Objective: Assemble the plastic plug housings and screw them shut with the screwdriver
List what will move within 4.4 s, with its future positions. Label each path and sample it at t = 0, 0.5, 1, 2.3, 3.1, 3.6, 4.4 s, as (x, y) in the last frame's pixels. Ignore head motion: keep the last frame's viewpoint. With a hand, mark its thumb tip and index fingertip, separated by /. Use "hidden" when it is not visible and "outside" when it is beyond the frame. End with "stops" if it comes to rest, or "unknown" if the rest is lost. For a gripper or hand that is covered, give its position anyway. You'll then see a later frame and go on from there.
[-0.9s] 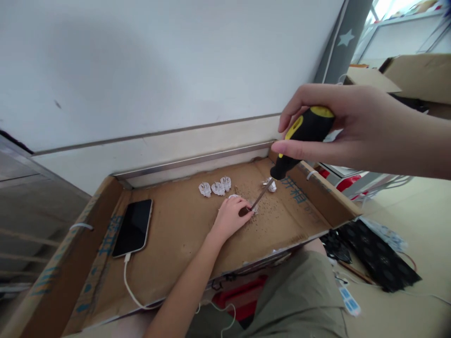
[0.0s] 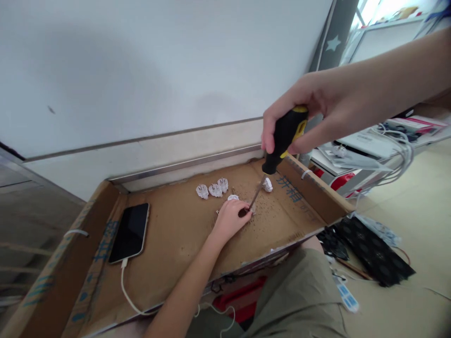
black and yellow screwdriver: (277, 150) (275, 148) (263, 150) (270, 149) (282, 137) (284, 140) (281, 145)
right hand: (283, 153)/(264, 147) (271, 146)/(260, 130) (261, 154)/(244, 132) (272, 147)/(250, 128) (294, 133)/(274, 128) (300, 142)/(277, 132) (289, 141)/(278, 134)

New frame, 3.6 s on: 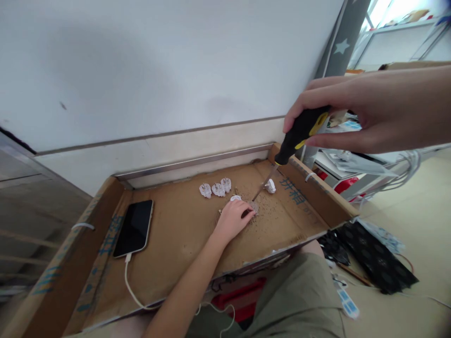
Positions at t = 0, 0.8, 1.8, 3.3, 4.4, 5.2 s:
black and yellow screwdriver: (291, 144) (288, 149) (284, 154) (288, 155) (291, 157) (345, 119)
left hand: (255, 213)/(254, 214) (256, 214)/(258, 213) (259, 215)/(254, 214) (251, 216)/(251, 217) (254, 216)/(254, 215) (236, 200)/(237, 199)
right hand: (307, 146)/(285, 136) (296, 145)/(285, 137) (286, 147)/(286, 136) (284, 150)/(292, 135) (288, 152)/(297, 134) (355, 114)/(364, 99)

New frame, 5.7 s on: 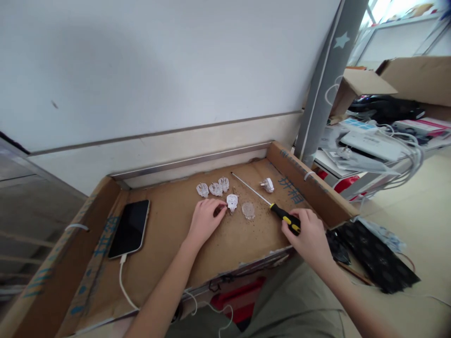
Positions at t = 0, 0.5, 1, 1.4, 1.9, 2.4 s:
left hand: (224, 208)/(226, 207) (217, 208)/(220, 206) (223, 211)/(225, 209) (221, 208)/(224, 207) (252, 213)/(254, 210) (248, 214)/(250, 211)
right hand: (283, 222)/(290, 216) (278, 212)/(280, 209) stops

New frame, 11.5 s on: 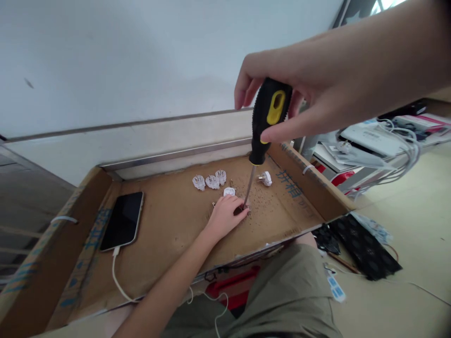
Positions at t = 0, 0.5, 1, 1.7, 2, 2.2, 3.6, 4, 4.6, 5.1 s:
black and yellow screwdriver: (261, 137) (262, 145) (257, 137) (263, 138) (263, 141) (263, 138) (249, 146) (266, 143) (294, 139) (289, 140)
right hand: (255, 139)/(245, 106) (256, 143)/(242, 114) (235, 126)/(243, 101) (243, 128)/(257, 99) (249, 129)/(252, 102) (259, 136)/(245, 102) (235, 139)/(234, 109) (248, 137)/(258, 114) (300, 58)/(300, 95) (293, 69)/(294, 100)

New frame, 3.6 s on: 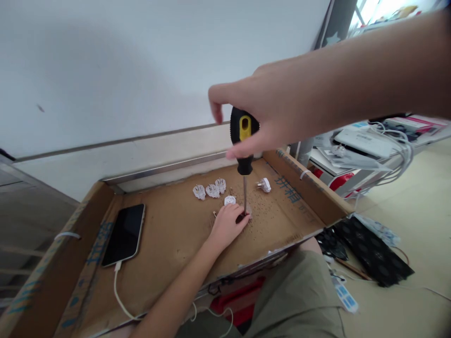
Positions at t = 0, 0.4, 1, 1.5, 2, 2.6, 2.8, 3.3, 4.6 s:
black and yellow screwdriver: (245, 157) (259, 155) (285, 150) (281, 151) (279, 152) (278, 155) (276, 156) (276, 148) (268, 151)
right hand: (230, 153)/(229, 125) (242, 151)/(250, 129) (281, 84)/(285, 113) (278, 91)/(282, 116) (270, 94)/(277, 118) (271, 94)/(275, 123) (270, 93)/(274, 123) (278, 83)/(278, 113) (257, 138)/(264, 111)

